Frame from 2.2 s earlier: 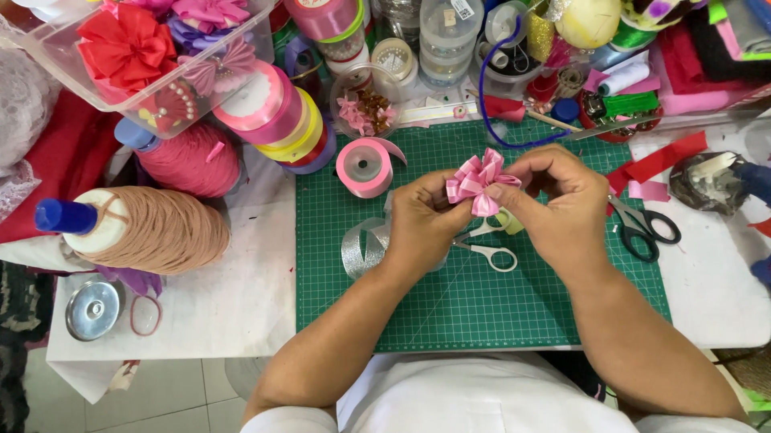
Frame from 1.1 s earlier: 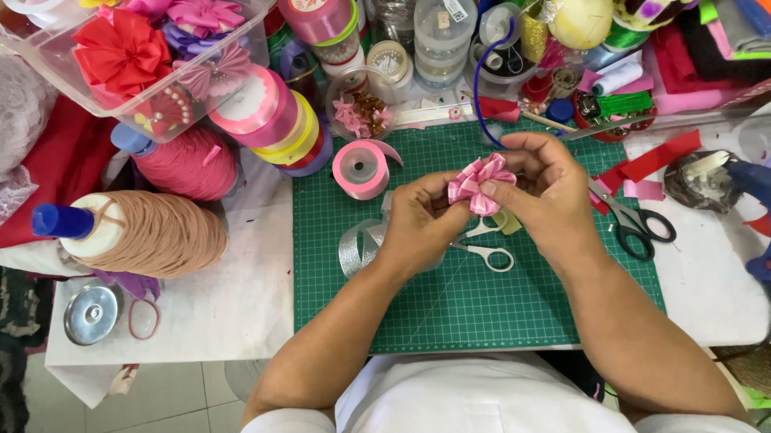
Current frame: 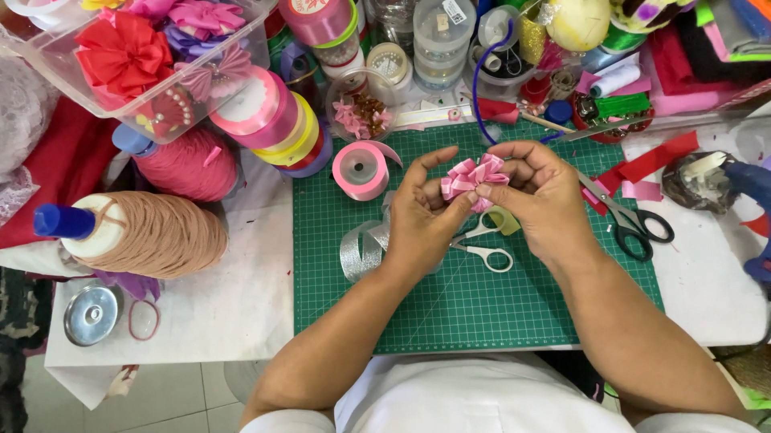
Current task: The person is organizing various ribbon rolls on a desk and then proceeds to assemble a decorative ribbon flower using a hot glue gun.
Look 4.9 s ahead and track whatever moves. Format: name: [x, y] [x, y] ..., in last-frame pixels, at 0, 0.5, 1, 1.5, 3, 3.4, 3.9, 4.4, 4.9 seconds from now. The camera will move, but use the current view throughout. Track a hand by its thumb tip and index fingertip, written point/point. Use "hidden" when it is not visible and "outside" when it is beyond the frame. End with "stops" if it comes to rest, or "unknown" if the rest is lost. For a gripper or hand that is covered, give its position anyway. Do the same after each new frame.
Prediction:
pink ribbon flower: [475, 182] [480, 178] [481, 176] [482, 174] [457, 178] [458, 180] [449, 174] [452, 173] [452, 158]
left hand: [475, 196]/[456, 150] [464, 179]/[438, 149] [465, 180]/[457, 175] [463, 185]/[459, 184] [464, 182]/[420, 145] [467, 185]/[423, 148] [455, 179]/[414, 145] [457, 178]/[410, 141] [457, 162]/[415, 131]
right hand: [471, 192]/[489, 153] [479, 183]/[495, 153] [481, 183]/[497, 149] [482, 179]/[503, 150] [496, 165]/[505, 140] [480, 172]/[489, 166] [480, 174]/[490, 173] [477, 177]/[485, 179] [469, 172]/[480, 141]

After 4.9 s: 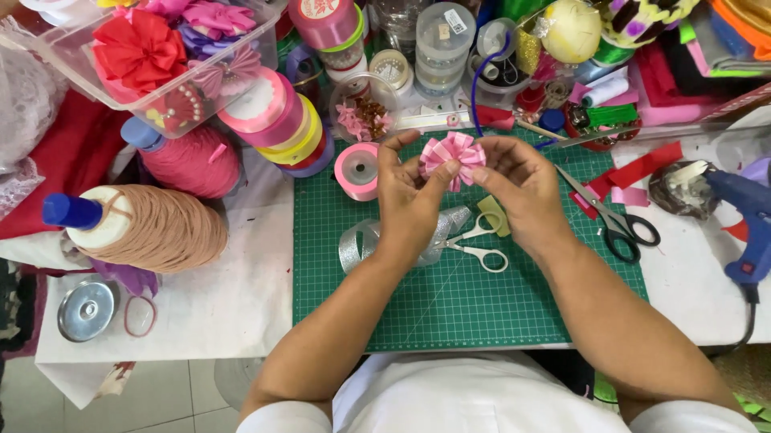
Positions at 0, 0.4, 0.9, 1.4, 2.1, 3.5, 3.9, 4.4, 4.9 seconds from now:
pink ribbon flower: [453, 160] [470, 51] [472, 32] [479, 43] [483, 48] [461, 57] [458, 53] [451, 66] [454, 76]
left hand: [457, 164]/[417, 133] [470, 56]/[468, 48] [466, 35]/[464, 32] [468, 49]/[461, 33] [475, 55]/outside [464, 44]/outside [457, 38]/outside [462, 46]/outside [468, 56]/outside
right hand: [469, 173]/[479, 145] [479, 62]/[482, 58] [477, 38]/[478, 38] [474, 46]/[477, 42] [475, 53]/[479, 37] [450, 71]/[451, 69] [453, 63]/[455, 62] [467, 45]/[477, 24] [521, 10]/[505, 24]

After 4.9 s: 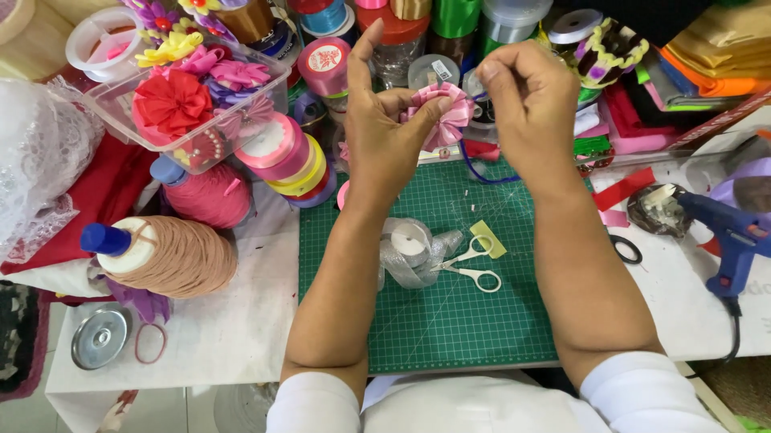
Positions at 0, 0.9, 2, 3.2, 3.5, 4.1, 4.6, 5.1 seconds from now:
pink ribbon flower: [440, 114] [441, 97] [466, 88] [408, 71] [386, 62] [461, 76] [460, 90] [462, 94]
left hand: [451, 98]/[381, 28] [440, 84]/[372, 28] [467, 100]/[412, 41] [407, 74]/[337, 30] [383, 67]/[316, 28] [450, 91]/[386, 32] stops
right hand: [492, 61]/[481, 73] [466, 117]/[492, 34] [473, 83]/[495, 42] [475, 85]/[475, 93] outside/[694, 34] [466, 87]/[473, 76] [449, 93]/[448, 77] [445, 99]/[445, 85]

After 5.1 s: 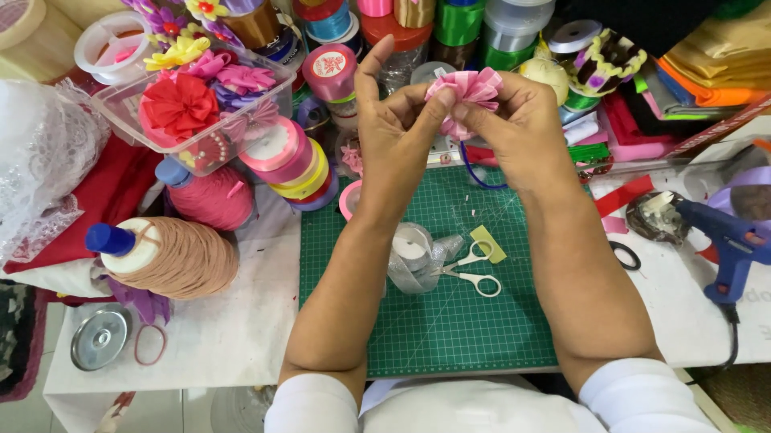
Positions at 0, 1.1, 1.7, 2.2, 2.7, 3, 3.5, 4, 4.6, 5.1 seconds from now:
pink ribbon flower: [464, 100] [452, 100] [464, 101] [423, 77] [464, 108] [468, 95] [476, 112] [466, 108] [465, 101] [472, 97]
left hand: [449, 95]/[393, 41] [454, 96]/[398, 45] [467, 105]/[410, 44] [419, 83]/[352, 37] [462, 111]/[412, 45] [467, 105]/[411, 47] [483, 121]/[421, 55] [468, 119]/[409, 56] [455, 109]/[398, 54] [460, 109]/[400, 53]
right hand: [447, 105]/[447, 91] [463, 90]/[464, 92] [472, 85]/[475, 79] [571, 77]/[567, 97] [484, 105]/[479, 79] [481, 96]/[484, 79] [485, 91]/[487, 85] [468, 98]/[469, 93] [464, 98]/[468, 96] [463, 91]/[465, 91]

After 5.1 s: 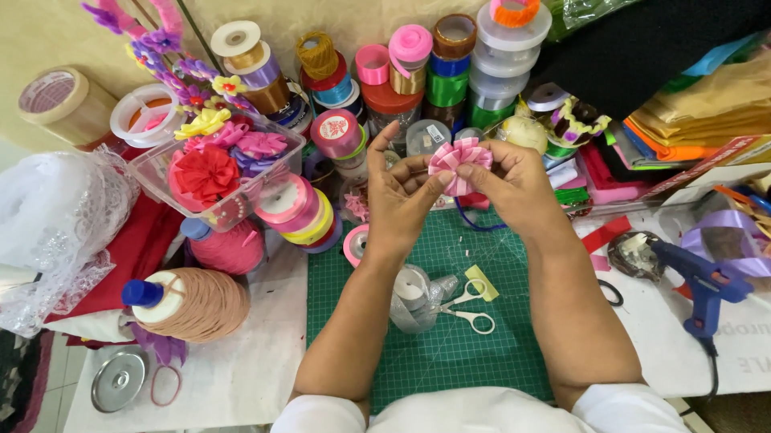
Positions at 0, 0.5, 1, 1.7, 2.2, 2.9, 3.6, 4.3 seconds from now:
pink ribbon flower: [459, 165] [449, 168] [447, 170] [447, 165] [443, 166] [430, 167] [441, 156] [448, 158]
left hand: [449, 174]/[397, 125] [446, 173]/[389, 126] [447, 175]/[394, 128] [439, 172]/[387, 124] [439, 171]/[391, 128] [434, 172]/[387, 129] [448, 172]/[396, 122] [433, 160]/[380, 118]
right hand: [451, 162]/[452, 162] [440, 175]/[445, 175] [449, 174]/[449, 172] [455, 163]/[455, 155] [455, 173]/[457, 170] [450, 185]/[453, 184] [456, 165]/[460, 170] [455, 162]/[457, 152]

